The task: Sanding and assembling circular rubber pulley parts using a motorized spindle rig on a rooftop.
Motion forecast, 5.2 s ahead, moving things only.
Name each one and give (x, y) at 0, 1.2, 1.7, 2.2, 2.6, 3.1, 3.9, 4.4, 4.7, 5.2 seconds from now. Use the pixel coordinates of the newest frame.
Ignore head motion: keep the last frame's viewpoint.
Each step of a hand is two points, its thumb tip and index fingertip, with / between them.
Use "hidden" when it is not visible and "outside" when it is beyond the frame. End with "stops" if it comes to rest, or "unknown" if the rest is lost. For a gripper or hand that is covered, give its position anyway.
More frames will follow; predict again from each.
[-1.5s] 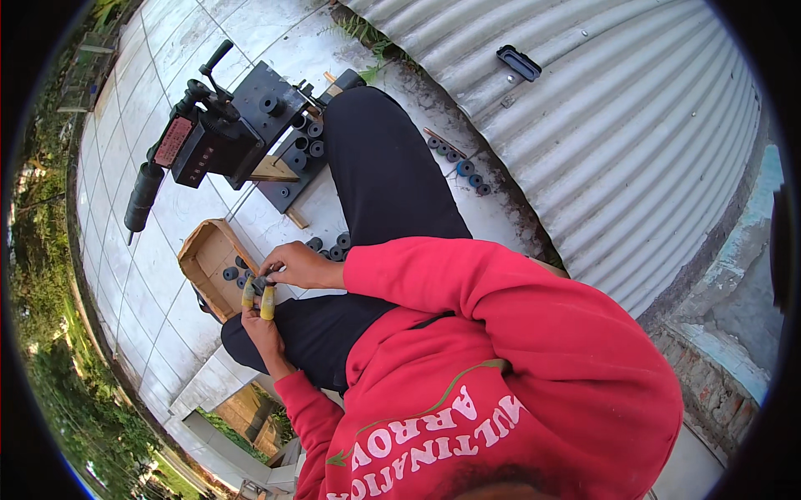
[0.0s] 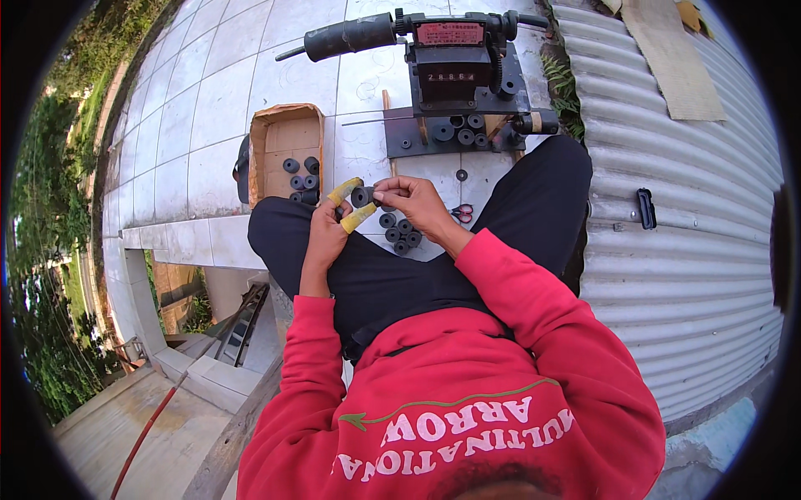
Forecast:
dark gray rubber roller: (363, 196) (361, 187) (360, 190) (357, 192) (356, 194) (355, 190) (253, 91) (294, 50) stops
left hand: (366, 212)/(358, 185) (368, 203)/(359, 198) (368, 202)/(353, 205) (366, 203)/(353, 207) (369, 204)/(362, 187) (361, 199)/(353, 195) (266, 108)/(267, 103) (306, 74)/(298, 60) (314, 73)/(307, 61) (325, 108)/(337, 97)
right hand: (379, 196)/(376, 191) (383, 192)/(380, 180) (382, 186)/(378, 179) (380, 183)/(375, 181) (379, 184)/(374, 181) (386, 174)/(378, 163) (389, 169)/(379, 174) (400, 172)/(390, 177) (413, 171)/(405, 175) (419, 171)/(415, 169)

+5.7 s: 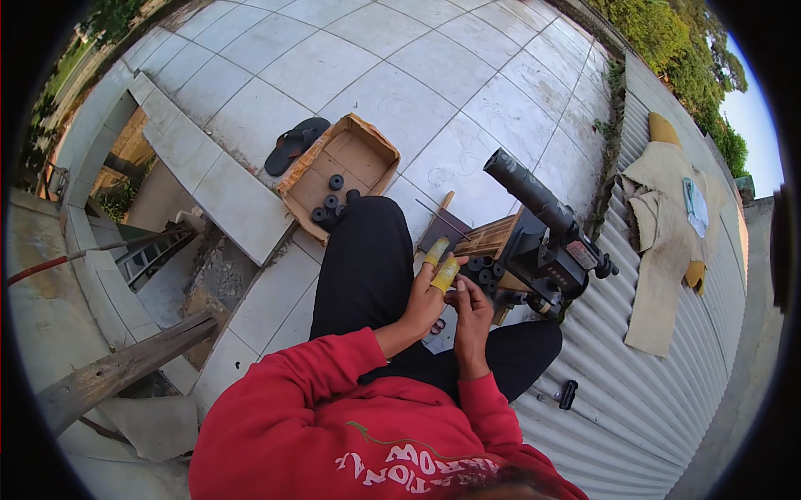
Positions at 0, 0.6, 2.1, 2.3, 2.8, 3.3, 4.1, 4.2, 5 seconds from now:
left hand: (448, 270)/(452, 251) (475, 294)/(482, 255) (532, 197)/(525, 173) stops
right hand: (457, 286)/(454, 279) (496, 292)/(483, 284) (507, 150)/(498, 148) (506, 155)/(501, 155) (504, 156)/(503, 157) (501, 160)/(499, 158) (496, 164)/(513, 154) (495, 161)/(511, 152) (495, 158)/(519, 152)

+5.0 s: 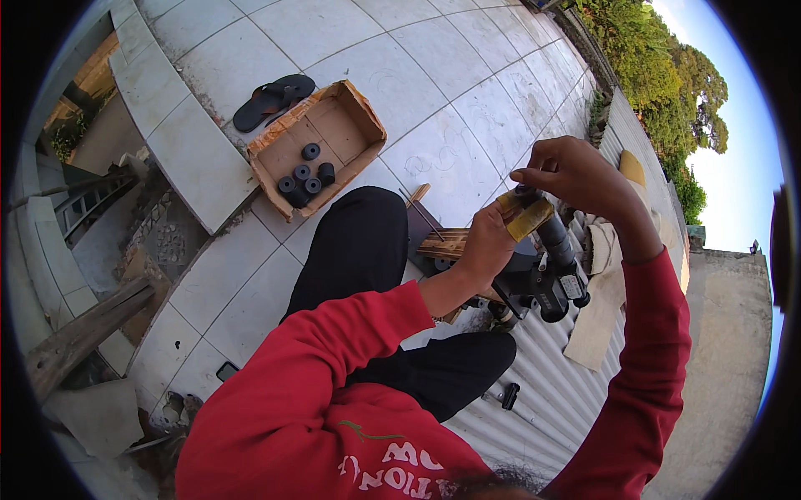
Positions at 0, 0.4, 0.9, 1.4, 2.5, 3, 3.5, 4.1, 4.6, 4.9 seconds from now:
left hand: (531, 225)/(534, 201) (531, 222)/(533, 199) (529, 222)/(533, 199) (535, 220)/(537, 198) (531, 222)/(537, 194) (520, 215)/(529, 192) (511, 200)/(514, 179) (404, 199)/(414, 193) (385, 220)/(386, 216) (381, 242)/(385, 236)
right hand: (521, 182)/(540, 181) (531, 171)/(537, 169) (523, 179)/(532, 177) (524, 182)/(534, 177) (518, 181)/(530, 174) (511, 177)/(525, 164) (513, 165)/(512, 162) (400, 318)/(407, 302) (380, 315)/(381, 311) (366, 309)/(371, 299)

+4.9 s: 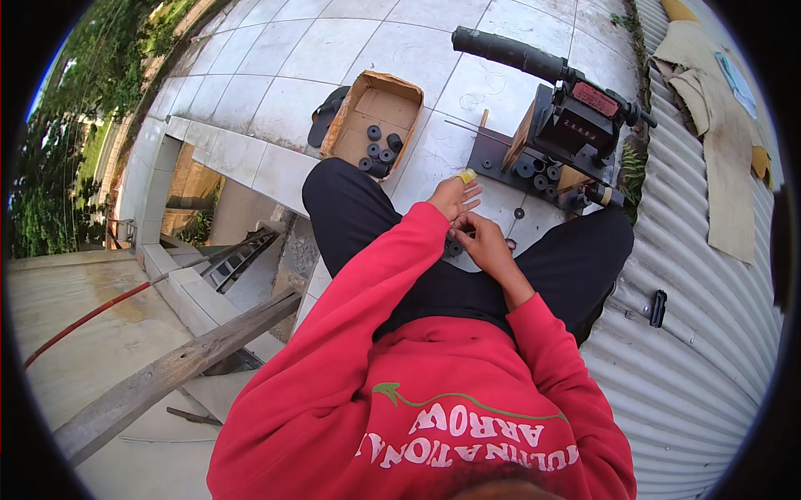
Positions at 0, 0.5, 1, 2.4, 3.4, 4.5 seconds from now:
dark gray rubber roller: (394, 142) (394, 142) (398, 144) (474, 218) (489, 215) (481, 217)
left hand: (464, 176)/(469, 171) (376, 118)/(372, 101) (390, 147)/(396, 131) (451, 238)/(465, 205) (467, 227)/(476, 193) (459, 224)/(487, 218)
right hand: (455, 232)/(460, 223) (589, 244)/(588, 234) (591, 253)/(591, 244) (479, 243)/(483, 202) (500, 267)/(531, 204) (499, 244)/(512, 212)

